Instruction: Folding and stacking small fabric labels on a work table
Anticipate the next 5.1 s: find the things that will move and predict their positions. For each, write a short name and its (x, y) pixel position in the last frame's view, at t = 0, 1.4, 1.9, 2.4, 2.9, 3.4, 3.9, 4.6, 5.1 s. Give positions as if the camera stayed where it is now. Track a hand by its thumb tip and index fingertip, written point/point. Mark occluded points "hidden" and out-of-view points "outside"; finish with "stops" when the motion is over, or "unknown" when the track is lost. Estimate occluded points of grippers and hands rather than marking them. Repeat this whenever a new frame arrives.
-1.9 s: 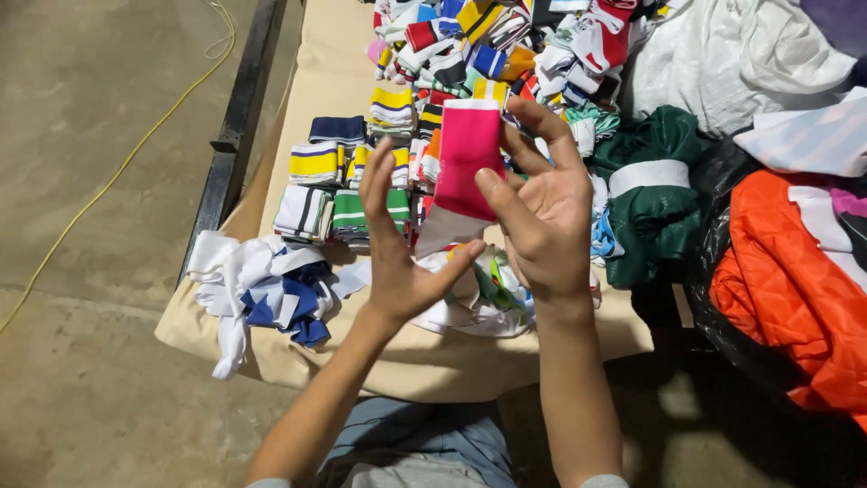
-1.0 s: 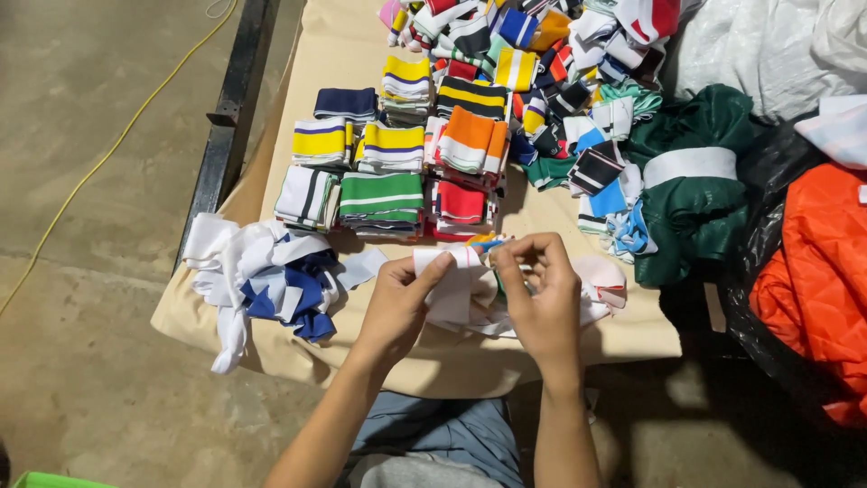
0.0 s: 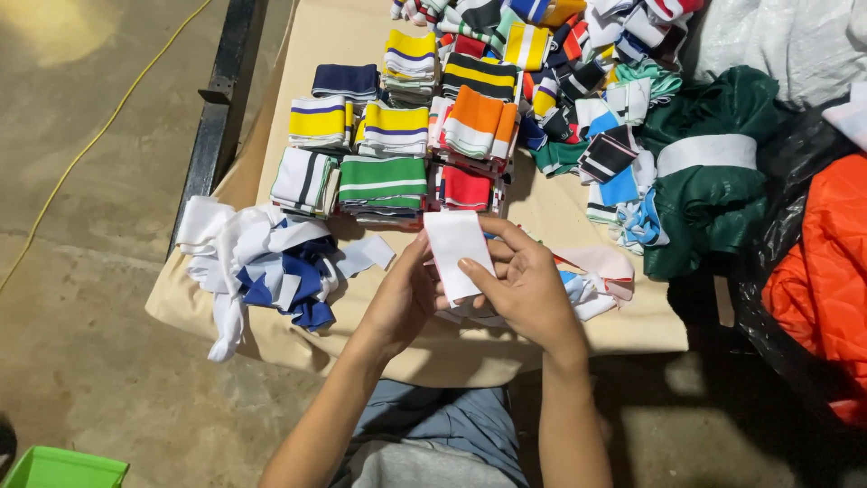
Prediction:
pink and white fabric label: (458, 252) (460, 263) (458, 261) (456, 260) (452, 258) (454, 284) (455, 277) (456, 264) (439, 266)
left hand: (422, 227)/(464, 240) (457, 267)/(465, 266) (455, 267)/(462, 260) (462, 268)/(462, 253) (427, 240)/(418, 227) (436, 240)/(433, 230) (438, 234)/(469, 233) (461, 254)/(481, 236) (424, 240)/(442, 209)
right hand: (461, 266)/(463, 224) (474, 294)/(473, 268) (483, 295)/(467, 291) (480, 295)/(472, 296) (493, 294)/(489, 301) (495, 337)/(499, 335) (476, 290)/(475, 286) (468, 253)/(468, 242) (451, 279)/(460, 296)

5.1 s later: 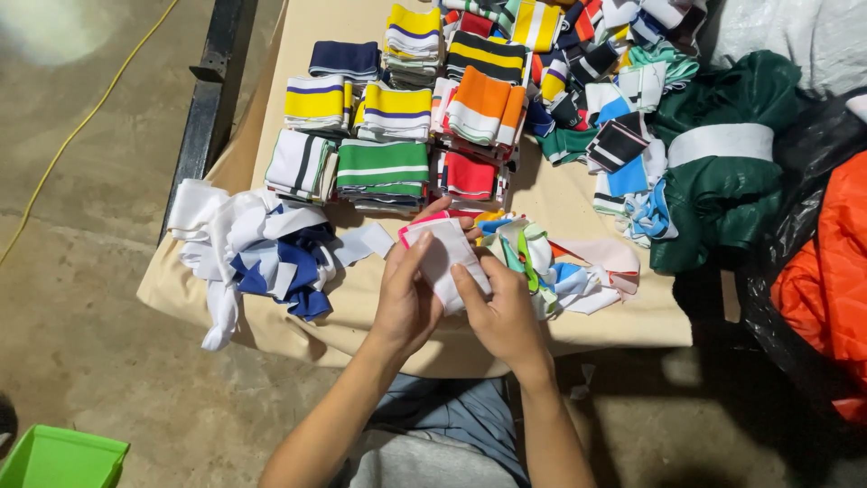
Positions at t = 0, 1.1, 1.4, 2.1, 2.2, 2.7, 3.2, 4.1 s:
pink and white fabric label: (444, 258) (443, 252) (456, 254) (468, 253) (464, 253) (455, 250) (446, 248) (294, 161)
left hand: (430, 231)/(448, 199) (423, 239)/(436, 207) (460, 253)/(469, 232) (450, 269)/(459, 218) (446, 257)/(449, 212) (448, 247)/(444, 227) (430, 247)/(419, 237) (284, 175)/(269, 166)
right hand: (456, 271)/(464, 289) (457, 252)/(460, 262) (465, 256)/(462, 264) (479, 252)/(471, 257) (473, 256)/(466, 257) (470, 253)/(467, 253) (454, 249)/(461, 237) (301, 162)/(296, 147)

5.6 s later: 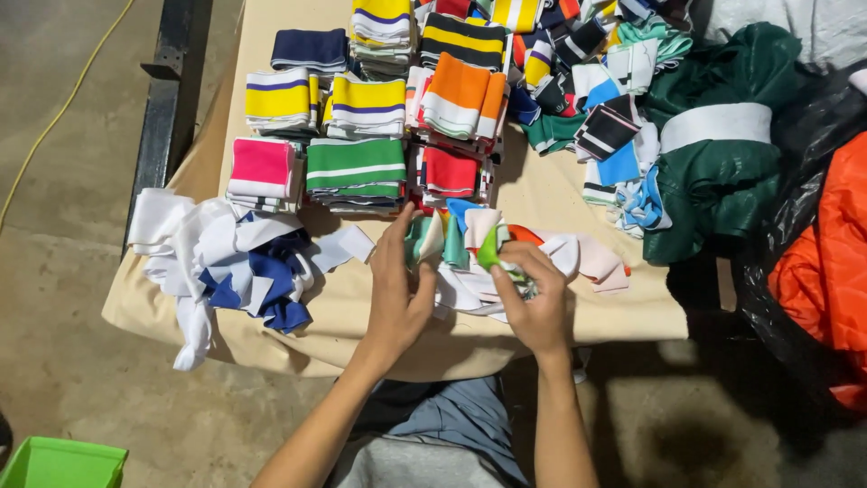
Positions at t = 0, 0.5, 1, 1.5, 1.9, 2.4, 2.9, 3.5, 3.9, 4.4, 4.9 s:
orange and white fabric label: (523, 236) (512, 240) (482, 249) (475, 270) (443, 258) (426, 255) (428, 244) (426, 244) (409, 247) (409, 260) (411, 269)
mint green and white fabric label: (428, 240) (414, 240) (405, 251) (396, 262) stops
lime green and white fabric label: (489, 251) (480, 294) hidden hidden hidden hidden hidden hidden hidden hidden hidden
bunch of loose multicolored fabric labels: (481, 264) (488, 265) (477, 267) (454, 294) stops
left hand: (421, 268)/(411, 206) (466, 297)/(485, 249) (458, 266)/(441, 278) (494, 288)/(495, 262) (441, 274)/(454, 279) (408, 255)/(426, 252) (444, 257)/(465, 269) (405, 234)/(427, 193) (392, 229)/(414, 183) (395, 230)/(415, 189) (395, 228)/(410, 190)
right hand: (494, 266)/(493, 265) (501, 264)/(483, 283) (513, 247)/(500, 239) (490, 256)/(496, 244) (461, 267)/(469, 222) (433, 284)/(435, 288) (445, 180)/(425, 158) (457, 256)/(457, 245) (442, 272)/(446, 265) (437, 289)/(440, 286) (436, 293)/(441, 292)

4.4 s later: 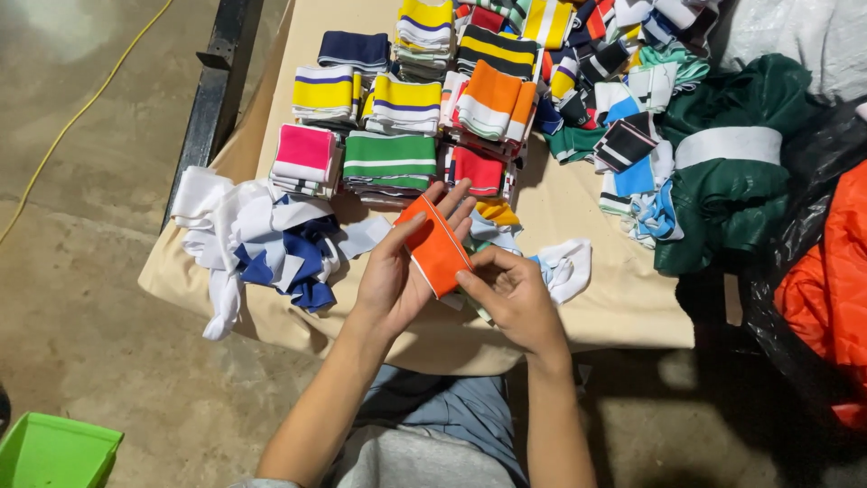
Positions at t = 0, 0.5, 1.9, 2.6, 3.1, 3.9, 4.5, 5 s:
orange and white fabric label: (435, 247) (435, 256) (470, 279) (473, 289) (472, 278) (486, 245) (439, 260) (455, 272)
left hand: (428, 214)/(446, 181) (426, 214)/(441, 181) (378, 199)/(401, 175) (469, 258)/(503, 227) (480, 284)/(503, 227) (438, 254)/(475, 309) (418, 218)/(444, 191) (430, 252)/(477, 233)
right hand: (459, 276)/(462, 274) (458, 280)/(462, 279) (550, 317)/(536, 322) (475, 270)/(466, 283) (484, 268)/(475, 286) (499, 248)/(480, 249) (464, 287)/(453, 299) (468, 277)/(455, 285)

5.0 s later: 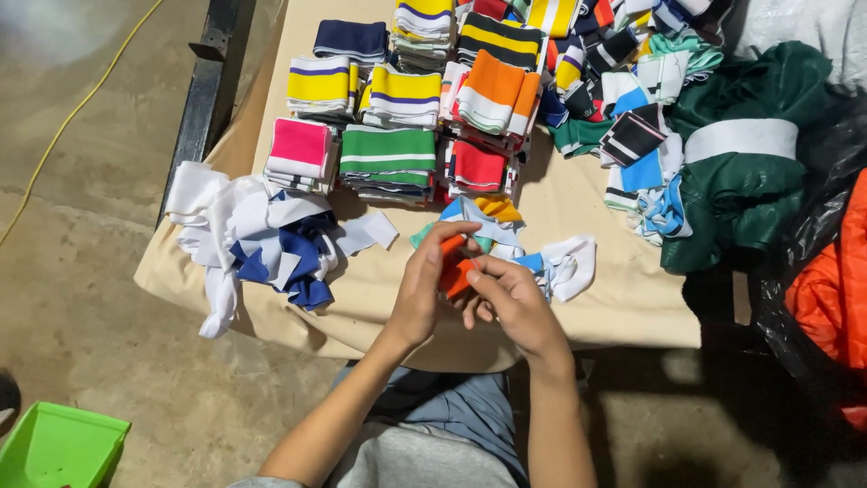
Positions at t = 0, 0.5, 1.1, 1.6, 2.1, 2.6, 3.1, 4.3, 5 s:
orange and white fabric label: (455, 267) (458, 261) (464, 263) (470, 271) (471, 272) (471, 276) (471, 265) (493, 168) (527, 183)
lime green and white fabric label: hidden hidden hidden hidden hidden hidden hidden (485, 187) (483, 244)
left hand: (429, 247)/(478, 228) (471, 251)/(478, 209) (462, 253)/(477, 213) (479, 270)/(494, 224) (477, 288)/(486, 219) (460, 304)/(475, 222) (474, 260)/(457, 207) (469, 171)/(472, 155) (486, 282)/(485, 276)
right hand: (469, 272)/(455, 280) (473, 260)/(463, 270) (469, 267)/(460, 280) (469, 269)/(467, 284) (478, 270)/(469, 281) (474, 276)/(465, 273) (485, 270)/(475, 268) (500, 165)/(510, 167) (540, 175)/(539, 174)

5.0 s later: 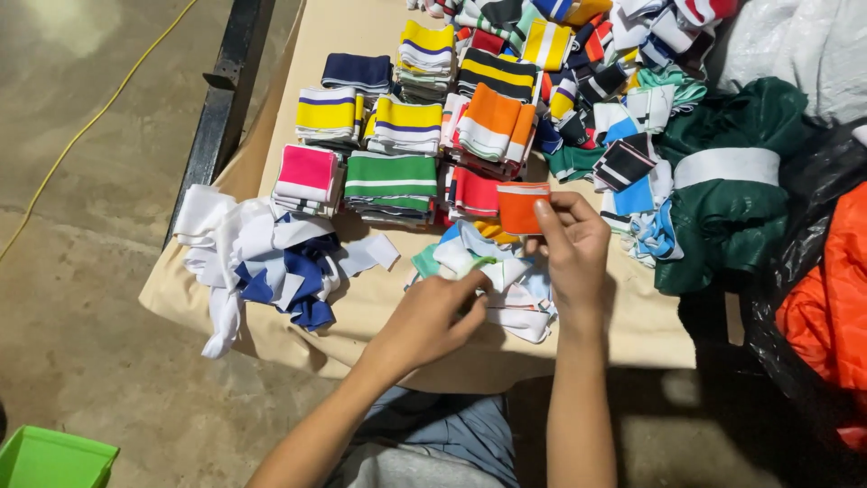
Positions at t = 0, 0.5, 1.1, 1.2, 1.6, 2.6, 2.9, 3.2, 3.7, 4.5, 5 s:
orange and white fabric label: (523, 209) (482, 187) stops
mint green and white fabric label: (427, 262) hidden hidden hidden hidden (472, 264) (473, 267) (479, 277) (529, 259) (531, 242) (472, 270)
lime green and white fabric label: (481, 267) (477, 334) (477, 334) (477, 334) (471, 332) (476, 308) (477, 314) (479, 326) stops
bunch of loose multicolored fabric labels: (499, 281) (499, 281) (499, 281) (499, 281) (494, 280) (500, 268) (500, 269) (500, 274) (496, 289) (498, 287) (496, 299)
left hand: (484, 304)/(483, 298) (483, 253)/(485, 202) (493, 248)/(480, 200) (494, 264)/(487, 212) (462, 287)/(469, 259) (436, 264)/(459, 230) (440, 278)/(460, 232) (461, 279)/(479, 239) (450, 278)/(467, 276) (479, 301)/(475, 258) (463, 280)/(455, 298)
right hand: (535, 201)/(534, 200) (495, 191)/(499, 194) (499, 189)/(509, 191) (510, 196)/(520, 198) (515, 294)/(510, 270) (563, 254)/(560, 246) (524, 298)/(531, 245) (485, 282)/(488, 279) (570, 261)/(570, 257) (576, 228)/(594, 231) (494, 253)/(527, 223)

